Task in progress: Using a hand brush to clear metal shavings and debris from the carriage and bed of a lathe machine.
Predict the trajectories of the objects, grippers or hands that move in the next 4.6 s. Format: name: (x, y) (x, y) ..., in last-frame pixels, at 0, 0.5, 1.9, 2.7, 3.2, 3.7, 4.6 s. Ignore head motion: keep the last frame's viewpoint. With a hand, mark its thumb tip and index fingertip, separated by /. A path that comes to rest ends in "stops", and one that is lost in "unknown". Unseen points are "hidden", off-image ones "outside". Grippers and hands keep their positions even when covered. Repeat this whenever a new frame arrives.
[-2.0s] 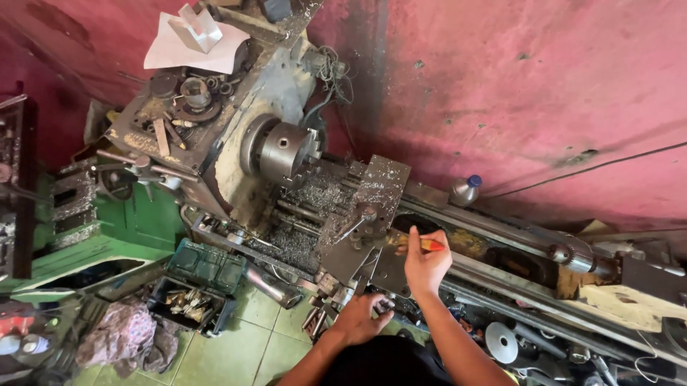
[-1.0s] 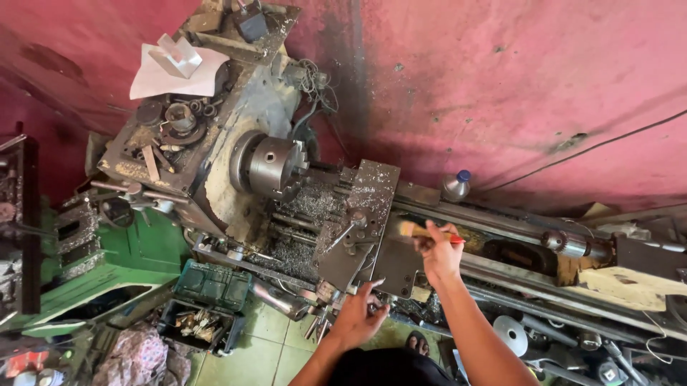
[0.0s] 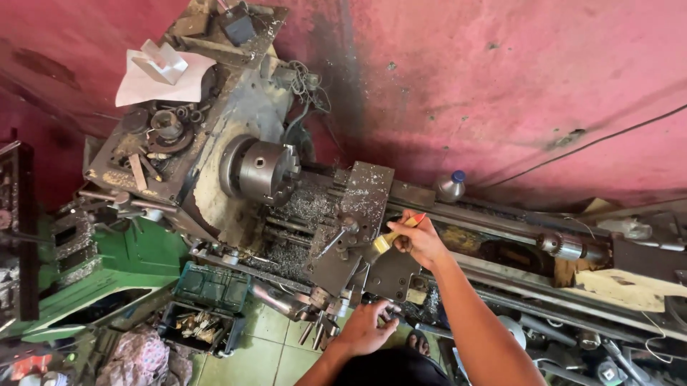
small paintbrush with red-tipped wooden handle: (394, 236) (402, 220) (401, 229) (402, 241) stops
left hand: (402, 322)/(399, 310) (396, 326)/(388, 308) (392, 327)/(385, 312) (397, 327)/(384, 309) (389, 328)/(382, 317) (396, 331)/(389, 319) (387, 303)/(374, 283)
right hand: (388, 224)/(404, 228) (399, 207)/(416, 215) (400, 220)/(413, 220) (400, 232)/(412, 237) (401, 233)/(411, 239) (404, 238)/(416, 251) (402, 236)/(410, 245)

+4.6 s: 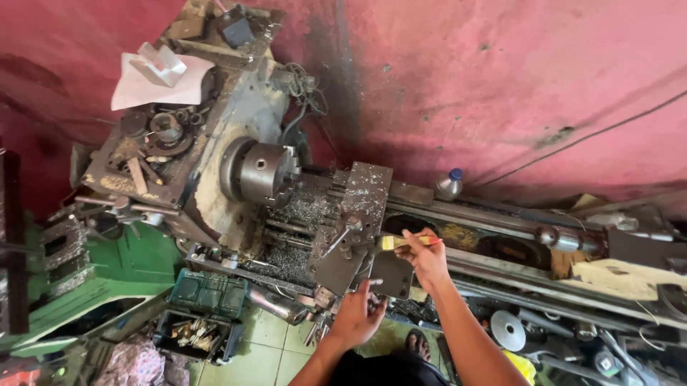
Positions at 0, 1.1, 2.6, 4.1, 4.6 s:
small paintbrush with red-tipped wooden handle: (404, 241) (407, 248) (411, 267) (406, 296) (411, 283)
left hand: (395, 298)/(380, 280) (394, 317)/(388, 293) (379, 329)/(375, 319) (389, 347)/(391, 320) (386, 355)/(387, 336)
right hand: (405, 233)/(413, 241) (400, 241)/(408, 244) (405, 261)/(410, 270) (398, 298)/(402, 295) (411, 280)/(411, 278)

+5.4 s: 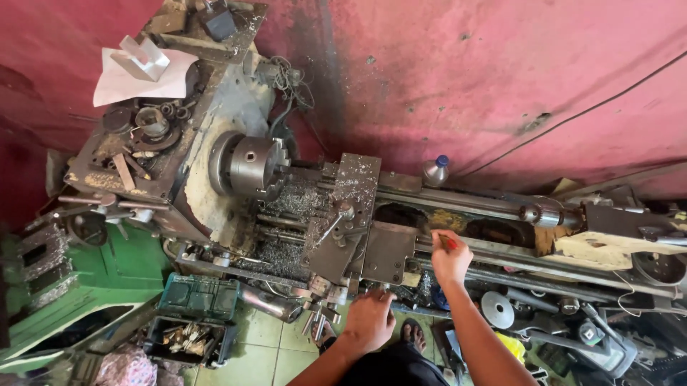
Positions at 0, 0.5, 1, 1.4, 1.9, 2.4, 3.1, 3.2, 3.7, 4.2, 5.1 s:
small paintbrush with red-tipped wooden handle: (440, 240) (435, 265) (403, 283) (404, 258) (405, 242) (402, 252) (409, 227) (405, 231) (407, 240) (408, 259) (418, 253)
left hand: (391, 317)/(392, 299) (388, 320)/(385, 313) (387, 322)/(384, 315) stops
right hand: (436, 236)/(433, 234) (431, 264)/(428, 260) (399, 283)/(392, 283) (400, 251)/(394, 250) (394, 241)/(391, 239) (394, 257)/(389, 254) (403, 227)/(401, 223) (405, 228)/(401, 229) (406, 240)/(401, 238) (407, 260)/(400, 260) (413, 252)/(410, 254)

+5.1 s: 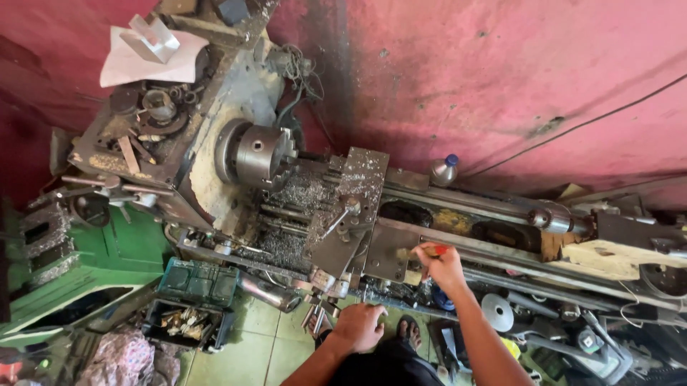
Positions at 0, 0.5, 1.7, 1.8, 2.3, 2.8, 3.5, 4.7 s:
small paintbrush with red-tipped wooden handle: (421, 252) (434, 257) (389, 274) (388, 273) (412, 242) (404, 241) (397, 250) (385, 251)
left hand: (384, 326)/(384, 316) (386, 325)/(387, 316) (386, 323)/(385, 315) (385, 323)/(384, 315) (393, 295)/(368, 255) (387, 295)/(371, 285) (390, 296)/(357, 260) (389, 323)/(387, 315)
right hand: (417, 251)/(413, 253) (434, 256)/(434, 254) (379, 275)/(381, 286) (386, 270)/(381, 279) (410, 238)/(409, 242) (395, 238)/(394, 244) (395, 249)/(392, 248) (378, 253)/(376, 256)

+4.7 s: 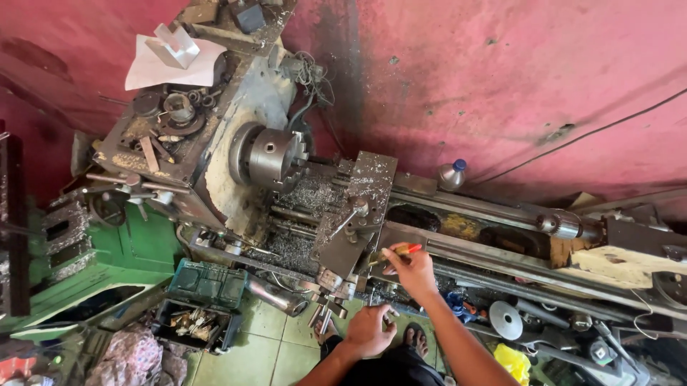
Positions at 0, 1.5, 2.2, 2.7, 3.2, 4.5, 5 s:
small paintbrush with red-tipped wooden handle: (393, 252) (402, 239) (394, 252) (391, 270) (421, 245) (400, 235) (397, 232)
left hand: (396, 324)/(394, 316) (397, 320)/(397, 312) (399, 323)/(399, 312) (400, 326)/(398, 317) (397, 296)/(368, 266) (400, 311)/(401, 298) (397, 323)/(398, 311)
right hand: (386, 254)/(384, 257) (400, 231)/(397, 237) (387, 255)/(390, 251) (381, 269)/(383, 275) (415, 239)/(417, 243) (398, 234)/(398, 231) (393, 240)/(393, 234)

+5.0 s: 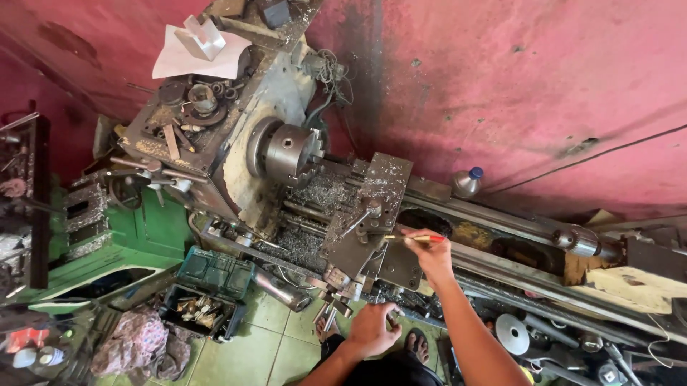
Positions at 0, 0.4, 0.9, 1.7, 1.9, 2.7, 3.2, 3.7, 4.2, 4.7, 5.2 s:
small paintbrush with red-tipped wooden handle: (408, 238) (400, 271) (402, 260) (389, 261) (432, 260) (427, 250) (444, 246) (416, 241) (438, 238) (424, 207) (427, 218)
left hand: (402, 329)/(403, 317) (401, 331)/(402, 318) (405, 327)/(382, 342) (348, 288)/(351, 265) (352, 273)/(341, 245) (372, 284)/(358, 272) (371, 287)/(356, 282) (373, 293)/(356, 279) stops
right hand: (404, 245)/(404, 240) (395, 278)/(394, 272) (400, 258)/(401, 259) (389, 261)/(393, 258) (418, 250)/(422, 249) (422, 242)/(427, 244) (439, 239)/(444, 244) (405, 238)/(411, 240) (432, 235)/(447, 235) (418, 206)/(430, 209) (423, 216)/(435, 218)

